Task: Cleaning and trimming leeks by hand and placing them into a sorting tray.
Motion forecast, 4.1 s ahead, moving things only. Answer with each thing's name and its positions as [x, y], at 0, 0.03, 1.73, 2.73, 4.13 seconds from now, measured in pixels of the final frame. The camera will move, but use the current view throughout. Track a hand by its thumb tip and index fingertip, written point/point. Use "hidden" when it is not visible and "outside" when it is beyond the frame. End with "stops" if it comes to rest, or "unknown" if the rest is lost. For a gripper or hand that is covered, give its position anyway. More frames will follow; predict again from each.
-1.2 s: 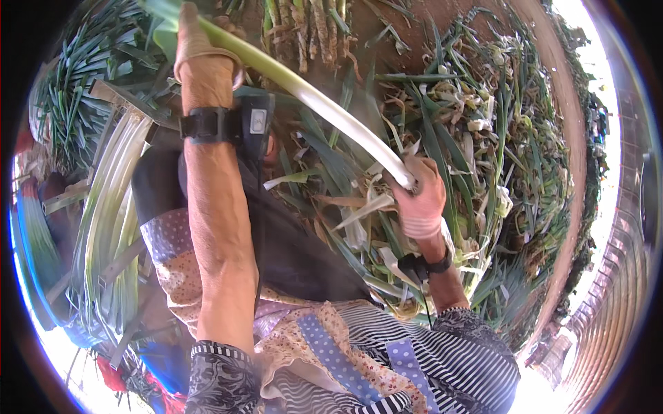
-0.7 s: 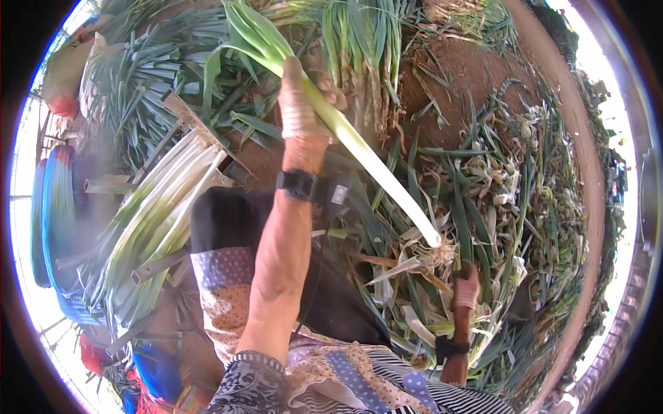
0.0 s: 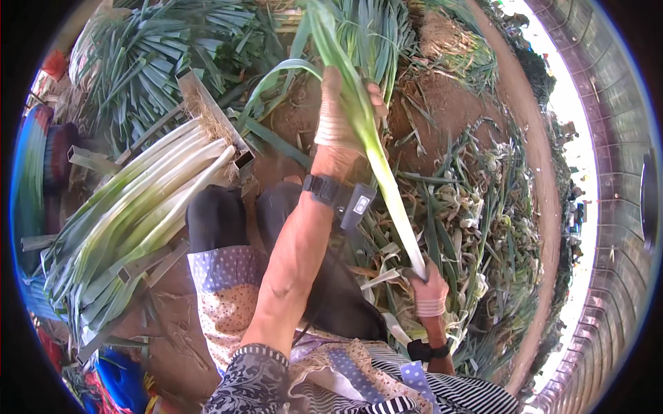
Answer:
peeled leek with white stem and green leaves: [360, 119] [358, 119] [109, 179] [127, 180] [112, 191]
left hand: [323, 67]/[359, 76] [318, 66]/[354, 74] [122, 181]/[107, 171] [119, 205]/[110, 198] [108, 194]/[96, 188]
right hand: [406, 272]/[421, 259] [408, 272]/[424, 259] [199, 122]/[188, 117] [164, 159]/[160, 144] [154, 161]/[158, 156]

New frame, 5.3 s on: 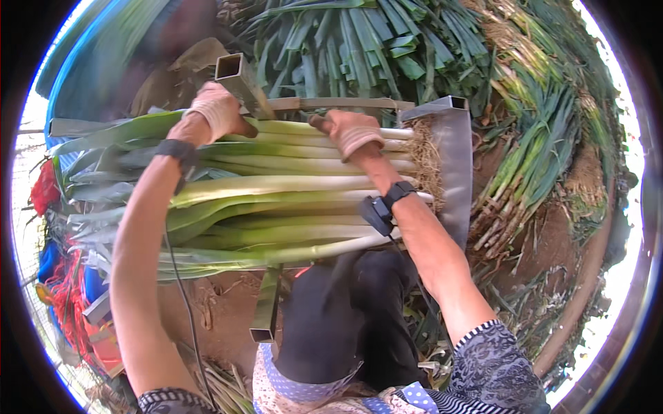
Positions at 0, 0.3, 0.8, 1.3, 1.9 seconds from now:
left hand: [254, 135]/[238, 105] [237, 153]/[252, 100] [238, 160]/[243, 101] [238, 161]/[241, 107] [241, 160]/[244, 109]
right hand: [317, 122]/[338, 126] [354, 113]/[361, 109] [392, 162]/[400, 151] [389, 163]/[395, 156] [379, 168]/[387, 160]

